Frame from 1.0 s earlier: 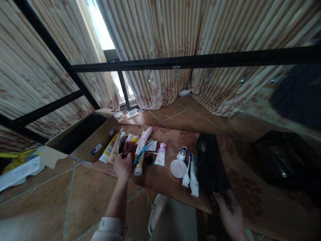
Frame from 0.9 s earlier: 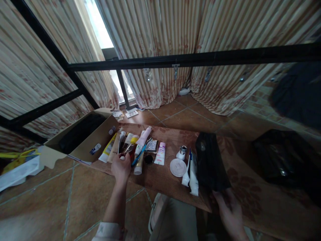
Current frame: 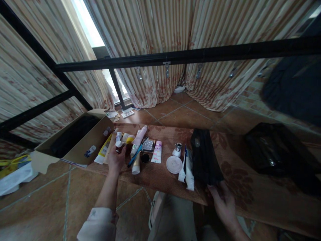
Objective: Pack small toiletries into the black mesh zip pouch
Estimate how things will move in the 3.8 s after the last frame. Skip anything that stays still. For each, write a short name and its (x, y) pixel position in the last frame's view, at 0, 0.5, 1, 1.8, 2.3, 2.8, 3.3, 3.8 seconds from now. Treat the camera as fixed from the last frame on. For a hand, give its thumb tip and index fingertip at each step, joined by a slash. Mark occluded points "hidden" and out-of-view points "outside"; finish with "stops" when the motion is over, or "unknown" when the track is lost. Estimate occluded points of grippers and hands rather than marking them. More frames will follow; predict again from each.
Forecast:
small dark red jar with white cap: (119, 147) (145, 159) (148, 159) (156, 159) (158, 163) (160, 167) (166, 174) (169, 175)
left hand: (124, 148)/(121, 147) (150, 161)/(147, 160) (153, 161)/(149, 158) (161, 161)/(156, 157) (163, 167)/(157, 160) (163, 173)/(159, 170) (169, 181)/(168, 173) (170, 181)/(168, 173)
right hand: (209, 185)/(210, 184) (209, 184)/(210, 185) (210, 184)/(209, 181) (210, 183)/(208, 178) stops

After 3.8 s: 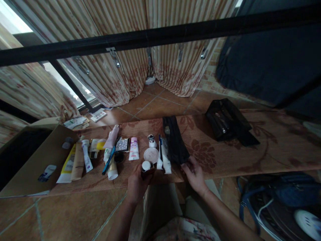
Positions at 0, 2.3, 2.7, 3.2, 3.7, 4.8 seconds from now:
round pale pink compact: (151, 155) (151, 155) (151, 155) (152, 154) (152, 153) (124, 162)
left hand: (150, 173)/(147, 167) (146, 149)/(146, 149) (154, 142)/(153, 134) unknown

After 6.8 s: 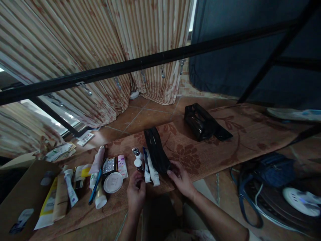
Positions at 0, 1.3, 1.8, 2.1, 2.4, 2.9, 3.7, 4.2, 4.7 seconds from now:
right hand: (168, 171)/(168, 163) (222, 143)/(219, 141) (218, 145)/(214, 143) (211, 143)/(210, 141) (201, 150)/(200, 149) (167, 173)/(169, 158) (168, 166)/(168, 159) (170, 163)/(168, 161) (170, 164)/(168, 162)

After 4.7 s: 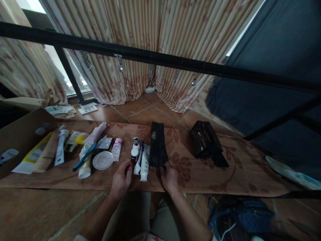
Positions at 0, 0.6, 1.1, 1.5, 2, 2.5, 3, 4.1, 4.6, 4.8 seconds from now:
white tube with blue band: (139, 159) (140, 159) (138, 163) (138, 165) (139, 167) (136, 168) (137, 167) (135, 163) stops
left hand: (131, 168)/(132, 161) (139, 174)/(129, 157) (133, 174)/(129, 164) (132, 176)/(130, 170) (134, 179)/(134, 174) (131, 186)/(132, 177) (132, 185)/(130, 172) (135, 185)/(128, 173) (134, 184)/(125, 172) (134, 184)/(125, 171)
right hand: (162, 166)/(160, 164) (168, 174)/(166, 174) (167, 173)/(166, 176) (165, 173)/(169, 170) (165, 172)/(166, 168) stops

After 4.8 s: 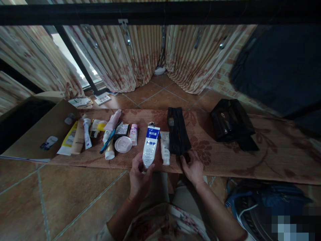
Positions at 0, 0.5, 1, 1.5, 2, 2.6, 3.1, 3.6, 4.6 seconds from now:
left hand: (153, 165)/(144, 154) (152, 165)/(143, 154) (152, 165)/(142, 153) (152, 164)/(143, 154) (152, 165)/(143, 154) (152, 165)/(143, 154) (152, 165)/(143, 154) (152, 165)/(143, 154) (141, 161)/(145, 158)

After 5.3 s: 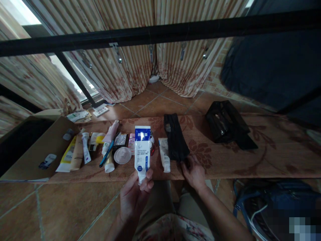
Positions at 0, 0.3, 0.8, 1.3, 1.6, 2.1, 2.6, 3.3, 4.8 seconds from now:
white tube with blue band: (142, 152) (143, 152) (139, 154) (140, 155) (141, 155) (149, 157) (156, 159) (160, 152) (157, 133)
left hand: (140, 173)/(143, 172) (141, 171)/(143, 170) (137, 165)/(146, 162) (137, 164)/(149, 161) (137, 165)/(149, 161) (145, 166)/(154, 164) (155, 170)/(155, 168) (161, 174)/(158, 160) (156, 165)/(161, 159)

